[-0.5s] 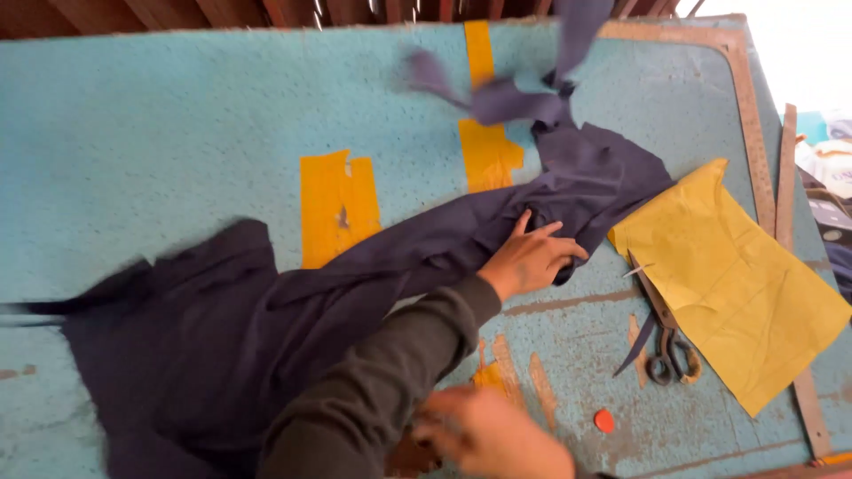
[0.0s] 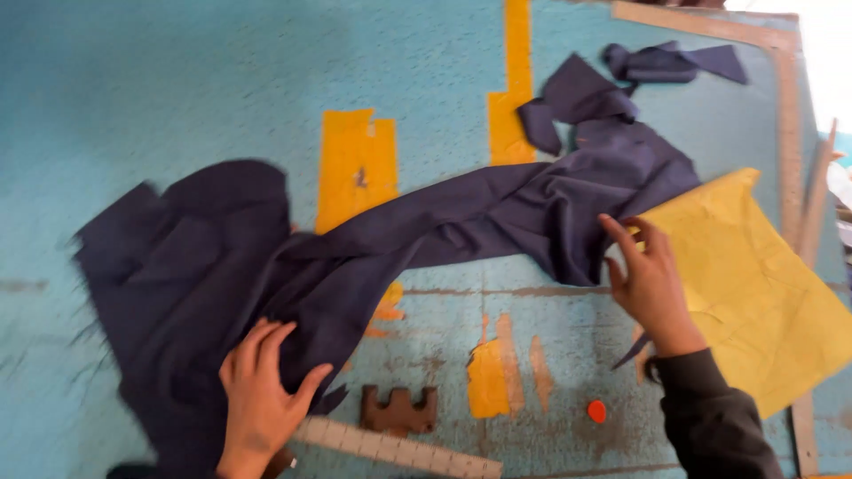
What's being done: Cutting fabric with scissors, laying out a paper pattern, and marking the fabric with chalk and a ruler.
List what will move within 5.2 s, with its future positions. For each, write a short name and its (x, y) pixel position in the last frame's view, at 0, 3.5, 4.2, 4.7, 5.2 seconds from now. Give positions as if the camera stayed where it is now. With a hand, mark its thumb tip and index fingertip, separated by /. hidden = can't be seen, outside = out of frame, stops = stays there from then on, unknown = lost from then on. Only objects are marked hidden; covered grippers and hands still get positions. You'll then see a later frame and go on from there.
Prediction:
large navy fabric piece: (393, 239) (309, 102) (349, 119) (372, 129) (354, 218)
left hand: (324, 360)/(294, 323) outside unknown

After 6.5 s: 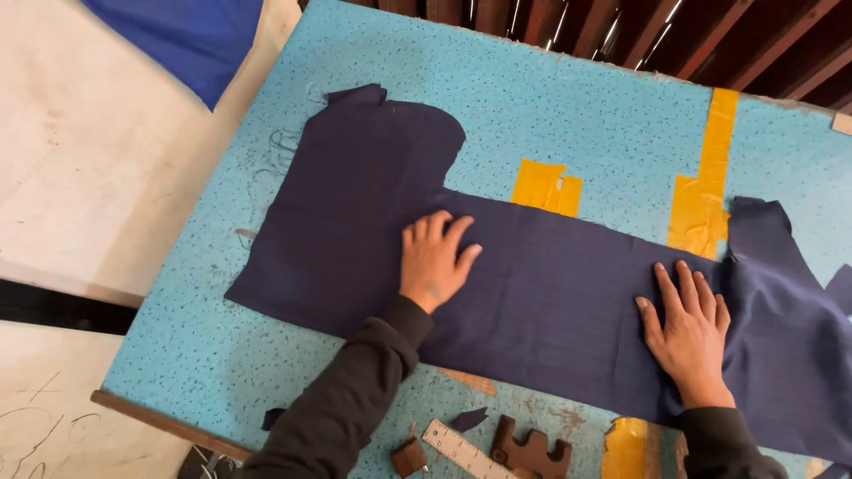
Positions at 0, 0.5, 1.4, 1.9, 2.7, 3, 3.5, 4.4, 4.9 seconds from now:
large navy fabric piece: (546, 299) (507, 286) (483, 286) (502, 286) (505, 286) (521, 287) (512, 288) (540, 283) (544, 303)
left hand: (476, 250)/(468, 221) (399, 222)/(385, 193) (682, 359)/(693, 332) (696, 356)/(699, 326) (698, 357)/(707, 324) (701, 357)/(708, 323) (698, 361)/(708, 329) (641, 334)/(633, 287) (387, 236)/(366, 202)
right hand: (641, 302)/(658, 268) (596, 293)/(617, 256) (739, 263)/(766, 253) (753, 314)/(740, 288) (748, 291)/(758, 279) outside (805, 320)/(835, 295) (716, 325)/(735, 288) unknown

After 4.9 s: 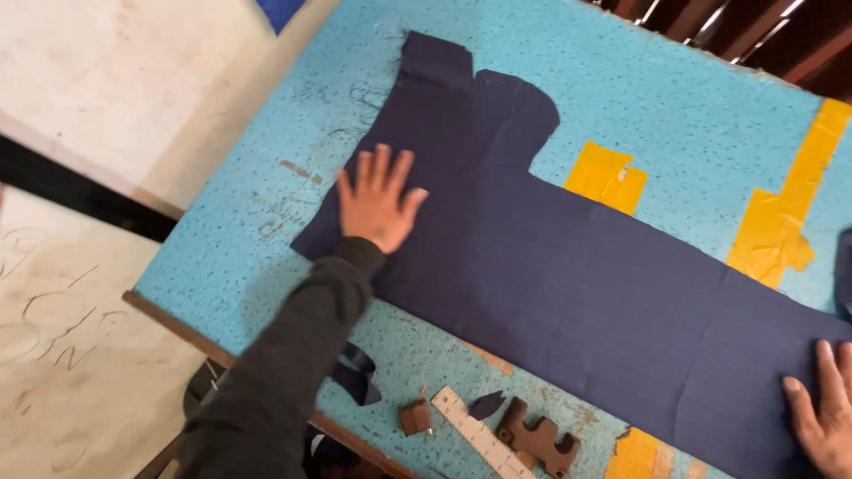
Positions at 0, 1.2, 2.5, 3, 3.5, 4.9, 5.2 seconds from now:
large navy fabric piece: (579, 293) (604, 267) (553, 287) (585, 314) (580, 308) (588, 299) (595, 305)
left hand: (427, 194)/(412, 154) (377, 150)/(354, 129) (468, 157)/(451, 114) (472, 172)/(454, 127) (436, 159)/(412, 121) unknown

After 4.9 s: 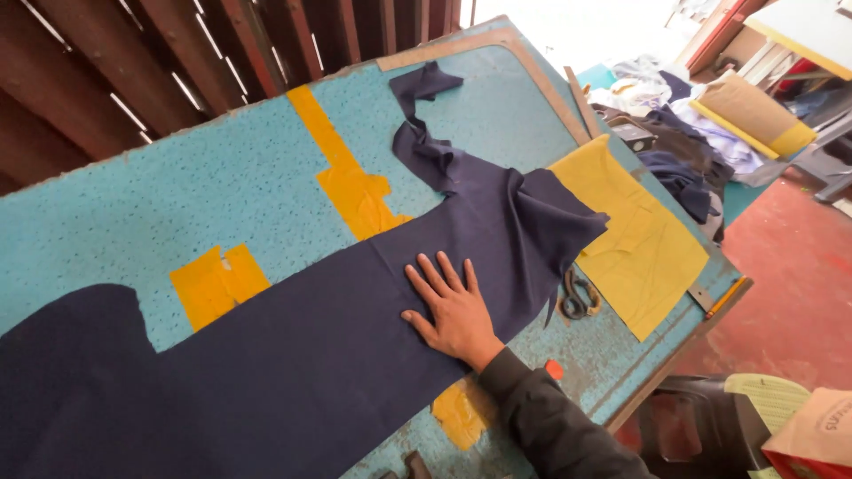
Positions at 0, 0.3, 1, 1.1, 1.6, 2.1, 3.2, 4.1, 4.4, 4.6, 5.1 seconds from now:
large navy fabric piece: (326, 359) (323, 368) (310, 382) (301, 387) (303, 390) (301, 395) outside stops
yellow paper pattern: (632, 239) (632, 239) (632, 239) (632, 239) (632, 239) (632, 239) (629, 238) (721, 177) (549, 268) (356, 282) (296, 305)
notched brown metal weight: (410, 468) (410, 468) (410, 468) (410, 468) outside (494, 473) stops
right hand: (403, 320)/(406, 273) (402, 321)/(404, 274) (400, 352)/(395, 309) (396, 423)/(381, 385) outside/(432, 474) (418, 353)/(410, 309) (641, 229)/(662, 217) (665, 180)/(700, 134) outside/(386, 406) unknown

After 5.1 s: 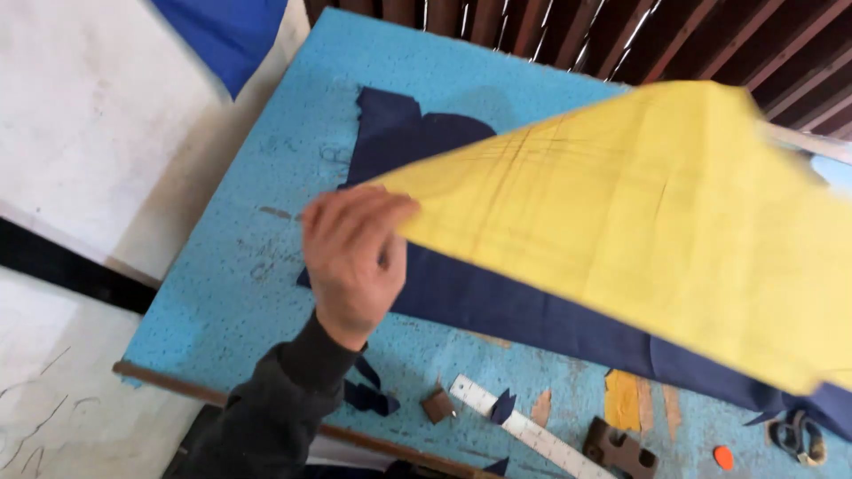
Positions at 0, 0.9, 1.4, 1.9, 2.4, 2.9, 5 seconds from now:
large navy fabric piece: (519, 313) (519, 313) (535, 196) (533, 191) (517, 203) (517, 203) (542, 218)
yellow paper pattern: (639, 220) (502, 250) (502, 272) (487, 235) (478, 242) (444, 253) hidden
left hand: (391, 217)/(419, 206) (414, 189)/(401, 185) (376, 129)/(370, 132) (432, 183)/(419, 149) (451, 284)/(442, 239) (421, 284)/(410, 237) (348, 196)/(334, 177)
right hand: (812, 314)/(829, 281) (578, 303)/(583, 287) (584, 315)/(588, 295) (583, 310)/(590, 293) (572, 304)/(588, 285) (524, 323)/(543, 284) unknown

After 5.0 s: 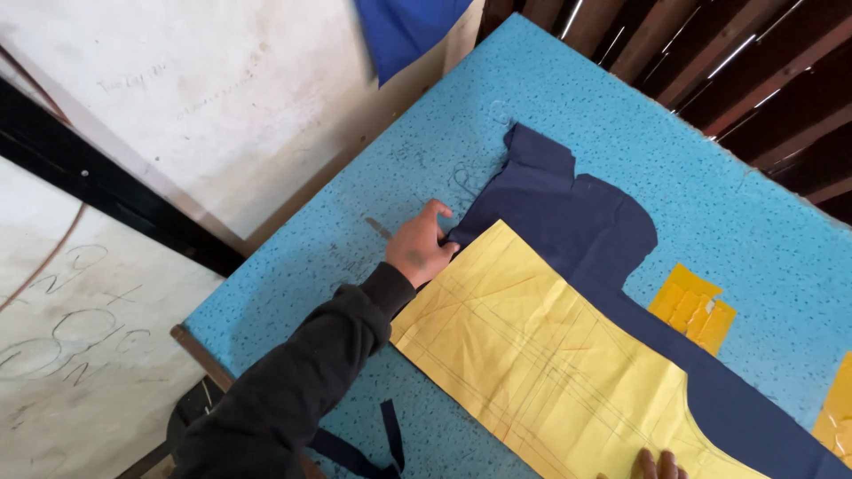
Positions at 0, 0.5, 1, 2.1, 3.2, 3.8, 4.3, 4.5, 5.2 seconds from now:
yellow paper pattern: hidden hidden (567, 376) (559, 367) (576, 393) (581, 401) (585, 403) (577, 395) (576, 393)
left hand: (454, 248)/(446, 219) (491, 183)/(497, 166) (500, 335)/(492, 274) (484, 353)/(484, 297) (495, 358)/(499, 306) (495, 362)/(495, 307) stops

